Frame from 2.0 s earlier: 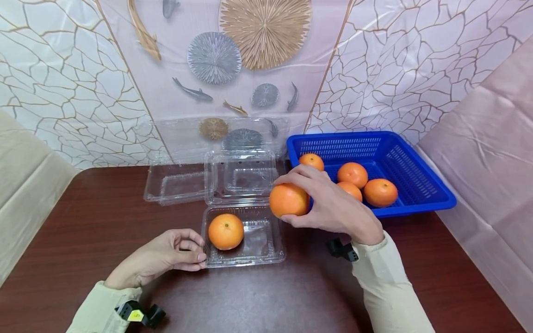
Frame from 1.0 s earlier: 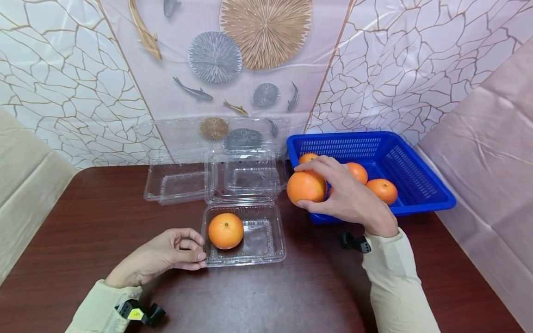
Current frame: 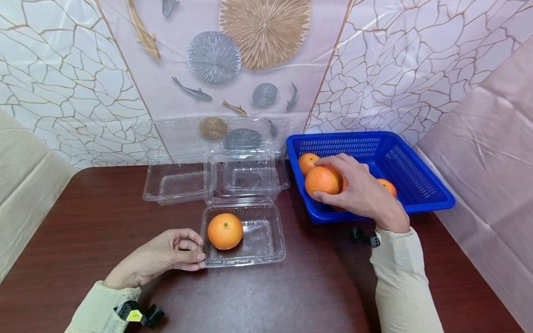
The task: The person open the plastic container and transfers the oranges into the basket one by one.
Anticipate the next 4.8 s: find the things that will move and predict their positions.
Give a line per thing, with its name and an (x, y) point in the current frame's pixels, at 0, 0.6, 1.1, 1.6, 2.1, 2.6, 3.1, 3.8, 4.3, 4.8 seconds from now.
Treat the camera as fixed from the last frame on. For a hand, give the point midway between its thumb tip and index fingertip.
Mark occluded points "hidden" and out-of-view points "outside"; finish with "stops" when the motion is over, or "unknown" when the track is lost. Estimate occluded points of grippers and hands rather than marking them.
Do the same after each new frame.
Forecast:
orange: (322, 183) (325, 186) (325, 191) (325, 197) stops
right hand: (318, 181) (321, 183) (321, 188) (324, 189) (321, 184) (310, 181) (291, 186) (271, 196) (258, 208) (242, 221)

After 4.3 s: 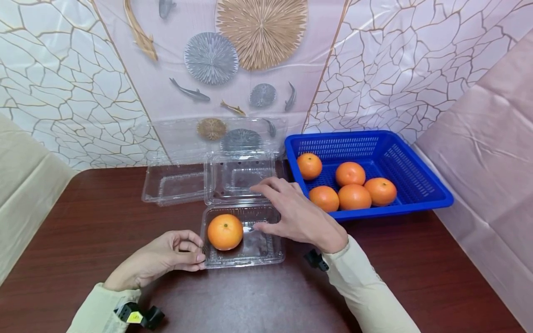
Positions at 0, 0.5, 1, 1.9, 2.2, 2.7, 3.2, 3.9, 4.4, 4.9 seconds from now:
yellowish orange: (225, 232) (225, 232) (225, 232) (225, 233) (226, 234) (228, 235) (230, 234) (236, 226) (245, 216) (254, 207)
right hand: (257, 208) (241, 221) (231, 230) (224, 238) (226, 238) (227, 237) (228, 237) (234, 228) (242, 220) (250, 211)

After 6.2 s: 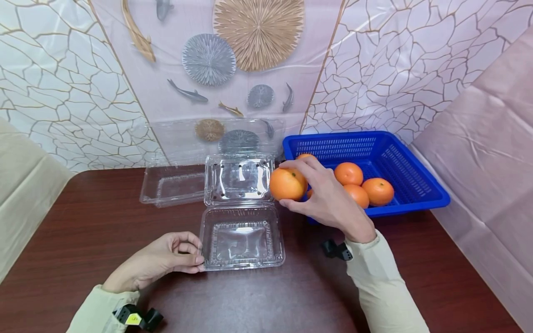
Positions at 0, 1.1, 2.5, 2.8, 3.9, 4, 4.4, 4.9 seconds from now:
yellowish orange: (288, 185) (318, 176) (315, 176) (315, 177) (314, 188) stops
right hand: (284, 186) (316, 174) (319, 173) (316, 177) (317, 183) (319, 184) (315, 180) (312, 177)

